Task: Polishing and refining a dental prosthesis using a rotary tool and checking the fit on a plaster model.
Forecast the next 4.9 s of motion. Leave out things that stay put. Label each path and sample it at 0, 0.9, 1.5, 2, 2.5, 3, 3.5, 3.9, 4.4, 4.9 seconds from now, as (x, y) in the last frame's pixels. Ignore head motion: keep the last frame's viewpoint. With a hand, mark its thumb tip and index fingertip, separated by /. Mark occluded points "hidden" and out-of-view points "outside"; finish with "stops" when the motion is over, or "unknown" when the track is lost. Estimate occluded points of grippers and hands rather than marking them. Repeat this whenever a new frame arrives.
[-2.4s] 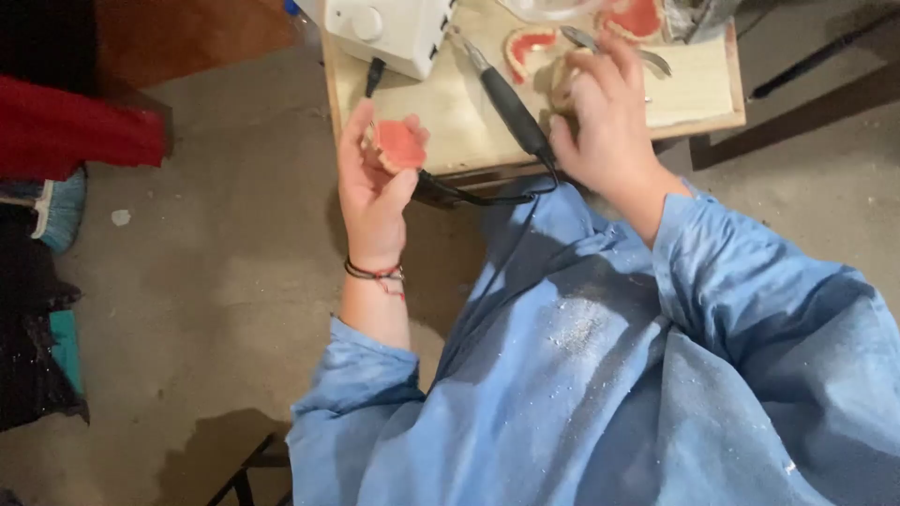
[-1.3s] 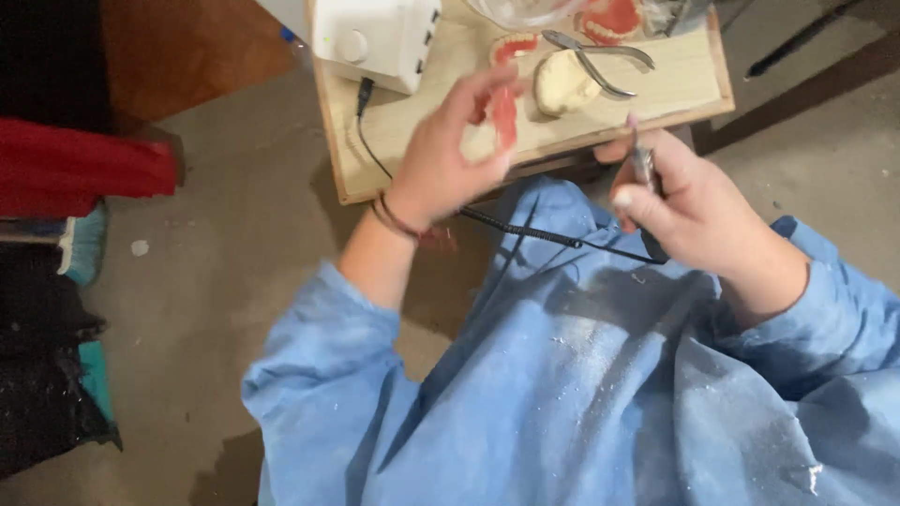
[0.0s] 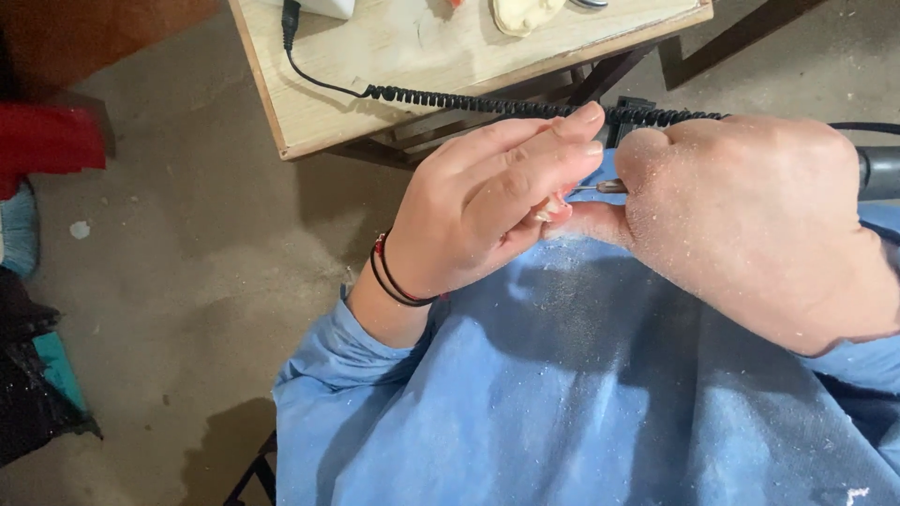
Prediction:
pink partial denture plate: (553, 207) (555, 208) (556, 207) (555, 205) (556, 207) (555, 203) (555, 204) (547, 182) (527, 173) (532, 187)
corded rotary handpiece: (752, 179) (751, 179) (753, 188) (756, 174) (753, 177) (753, 185) (752, 173) (763, 166) (721, 158) (721, 176)
left hand: (554, 176)/(584, 150) (561, 176)/(590, 154) (569, 180)/(591, 155) (566, 174)/(590, 148) (564, 179)/(591, 150) (568, 179)/(588, 148) (560, 169)/(592, 148) (537, 180)/(569, 137) (540, 208)/(512, 144) (534, 225)/(520, 154)
right hand: (553, 217)/(687, 210) (556, 208)/(680, 203) (551, 215)/(679, 219) (552, 215)/(691, 208) (557, 209)/(682, 204) (543, 222)/(683, 219) (556, 211)/(689, 207) (554, 207)/(700, 193) (609, 183)/(697, 160) (613, 191)/(706, 185)

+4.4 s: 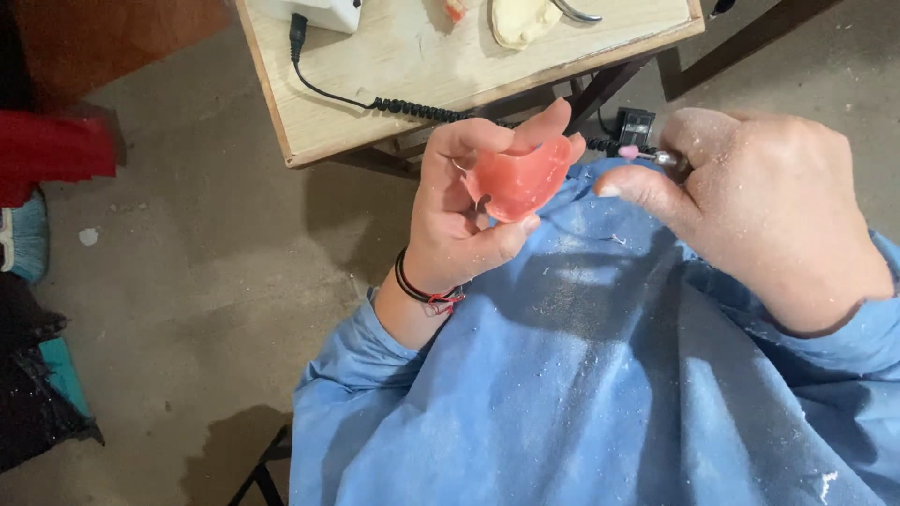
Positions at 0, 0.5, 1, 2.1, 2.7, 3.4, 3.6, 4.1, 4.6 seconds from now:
pink partial denture plate: (520, 179) (524, 193) (528, 200) (549, 194) (546, 198) (553, 194) stops
corded rotary handpiece: (710, 166) (709, 183) (710, 187) (728, 179) (721, 184) (725, 185) (727, 185) (726, 186) (714, 206)
left hand: (533, 213)/(505, 151) (527, 229)/(513, 161) (528, 237)/(518, 170) (563, 245)/(560, 142) (561, 250)/(563, 152) (563, 231)/(562, 143) (557, 218)/(566, 150) (553, 232)/(565, 149) (567, 237)/(551, 176)
right hand: (602, 190)/(689, 168) (606, 197)/(697, 192) (614, 202)/(703, 195) (583, 239)/(697, 206) (577, 229)/(665, 199) (580, 229)/(684, 204) (581, 214)/(689, 204) (580, 213)/(686, 204) (580, 247)/(677, 221)

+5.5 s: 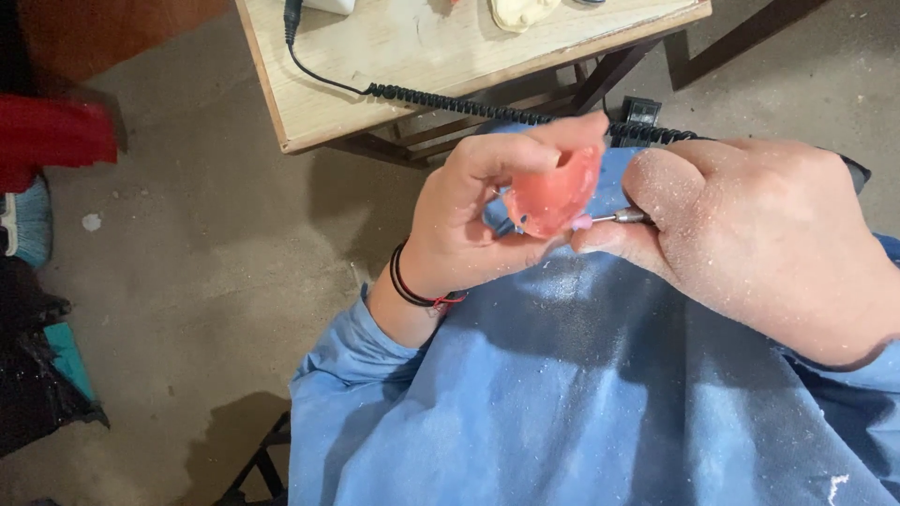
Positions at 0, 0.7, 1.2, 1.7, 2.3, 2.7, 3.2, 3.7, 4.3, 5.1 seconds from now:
pink partial denture plate: (551, 191) (566, 201) (569, 212) (573, 217) (575, 216) (577, 214) (575, 216) (571, 213) (573, 200) (583, 212)
corded rotary handpiece: (720, 200) (724, 189) (707, 196) (698, 199) (692, 203) (687, 206) (680, 204) (678, 203) (689, 188) (670, 200)
left hand: (567, 240)/(546, 166) (598, 231)/(596, 143) (579, 228)/(604, 155) (582, 248)/(613, 165) (588, 249)/(614, 165) (596, 244)/(617, 157) (582, 231)/(610, 162) (590, 224)/(608, 157) (598, 198)/(621, 171) (591, 205)/(624, 187)
right hand: (581, 235)/(695, 219) (584, 236)/(690, 209) (587, 241)/(658, 210) (591, 246)/(647, 213) (584, 248)/(640, 215) (592, 247)/(626, 209) (589, 244)/(638, 218) (587, 242)/(636, 216) (618, 220)/(668, 198) (618, 242)/(657, 210)

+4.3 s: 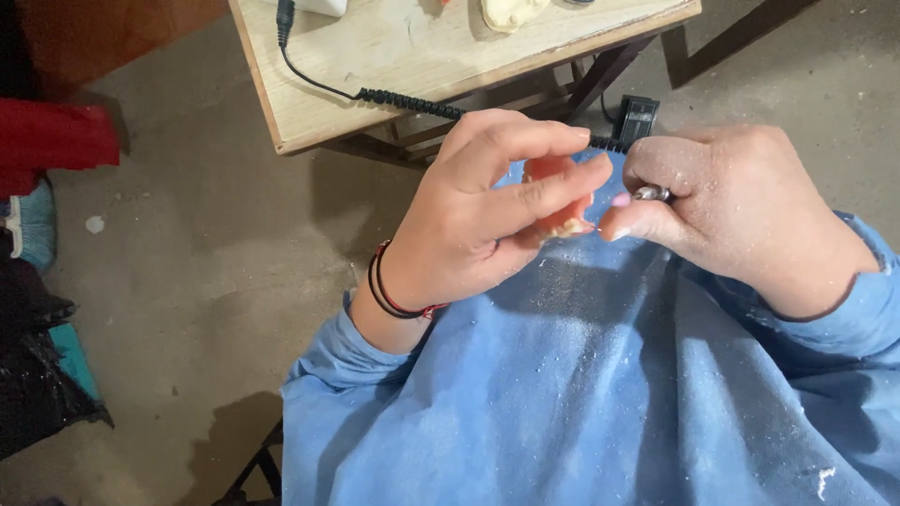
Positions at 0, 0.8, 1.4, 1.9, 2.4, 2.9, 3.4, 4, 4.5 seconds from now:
pink partial denture plate: (558, 201) (568, 213) (573, 206) (587, 191) (578, 185) (567, 198) (565, 196) (562, 203) (552, 196)
corded rotary handpiece: (678, 188) (659, 200) (666, 195) (687, 198) (673, 224) (679, 238) (665, 233) (679, 218) (705, 180)
left hand: (584, 199)/(603, 172) (576, 206)/(607, 188) (562, 205)/(577, 209) (572, 211)/(564, 221) (559, 178)/(551, 192) (537, 204)/(531, 224) (553, 198)/(555, 205) (567, 279)/(588, 136) (575, 229)/(555, 157)
right hand: (607, 220)/(658, 198) (606, 243)/(647, 210) (606, 227)/(626, 202) (608, 217)/(613, 211) (581, 220)/(595, 204) (599, 242)/(592, 220) (583, 222)/(580, 198) (608, 217)/(593, 215) (637, 170)/(633, 150)

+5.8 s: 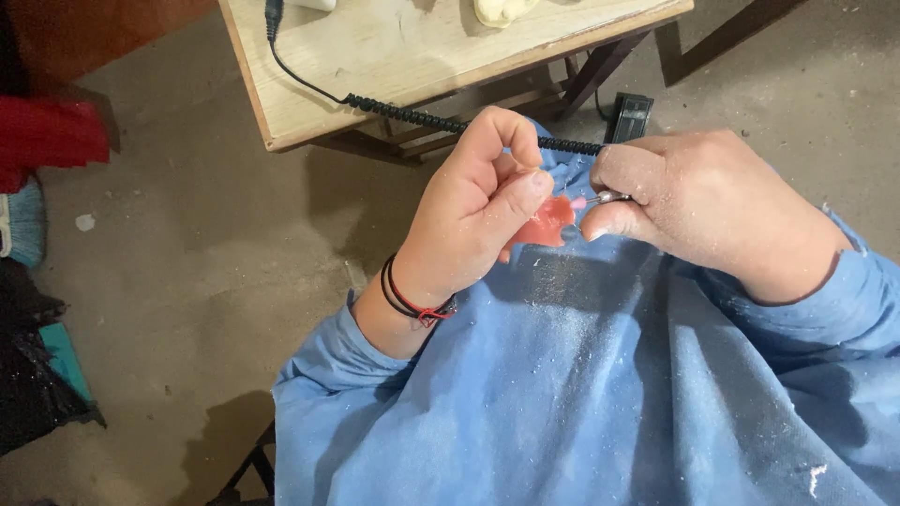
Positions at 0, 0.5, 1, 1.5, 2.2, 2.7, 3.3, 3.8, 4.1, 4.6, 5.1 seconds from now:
pink partial denture plate: (543, 221) (542, 216) (545, 218) (542, 217) outside (403, 60) (492, 135) (680, 64) (690, 103) (646, 163) (701, 154)
corded rotary handpiece: (661, 186) (675, 178) (665, 179) (666, 182) (622, 197) (419, 25) (427, 10) stops
cream plaster dental model: (503, 8) (503, 8) (503, 8) (503, 8) (503, 8) (503, 8) (503, 8) outside (592, 73) (645, 182) (659, 160)
left hand: (546, 177)/(528, 172) (546, 169)/(522, 171) (551, 177)/(520, 179) (546, 173)/(517, 174) outside (375, 14)/outside (499, 117)/(479, 125) (533, 10)/outside (603, 129)/(595, 13) (627, 206)/(675, 115) (663, 207)/(664, 102)
right hand: (589, 231)/(614, 191) (588, 223)/(633, 191) (584, 229)/(642, 194) (580, 227)/(629, 195) (592, 200)/(603, 202) (418, 53)/(411, 23) (478, 79)/(487, 130) (680, 58)/(687, 47) (687, 98)/(699, 67) (650, 165)/(654, 117) (714, 145)/(715, 115)

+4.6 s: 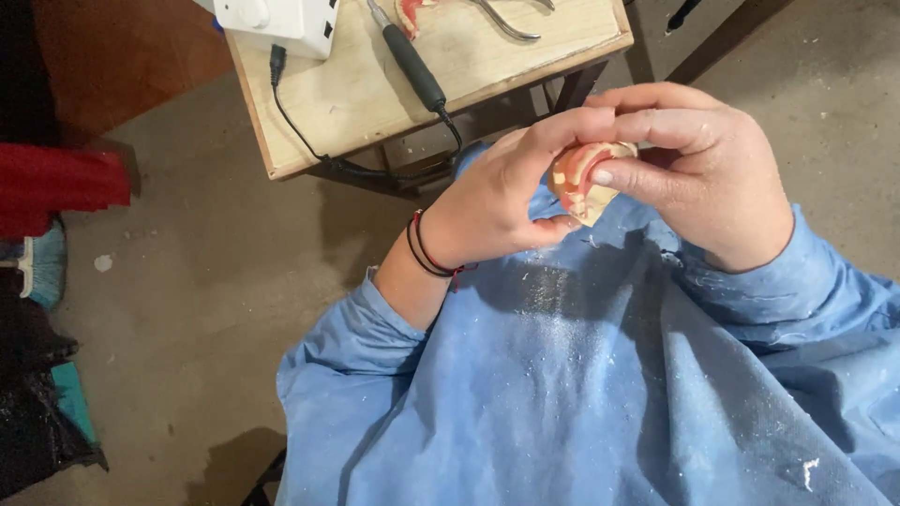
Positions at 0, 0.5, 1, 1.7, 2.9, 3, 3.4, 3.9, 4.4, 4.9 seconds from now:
pink partial denture plate: (588, 169) (629, 157) (616, 176) (612, 207) (599, 249) (599, 248) (587, 228) (603, 238) (600, 244) (605, 230)
cream plaster dental model: (589, 186) (601, 167) (611, 190) (603, 197) (594, 230) (593, 229) (582, 207) (588, 219) (584, 227) (603, 210)
left hand: (581, 210)/(601, 124) (610, 208)/(595, 116) (626, 250)/(603, 140) (605, 231)/(601, 167) (584, 233)/(589, 205) (577, 248)/(586, 203) (560, 237)/(575, 186) (569, 265)/(584, 184) (558, 249)/(580, 193) (574, 231)/(596, 178)
right hand: (591, 170)/(590, 130) (636, 147)/(638, 125) (616, 164)/(634, 138) (639, 219)/(620, 163) (588, 277)/(603, 208) (587, 273)/(604, 208) (573, 260)/(587, 184) (602, 259)/(600, 192) (612, 267)/(598, 198) (648, 242)/(629, 179)

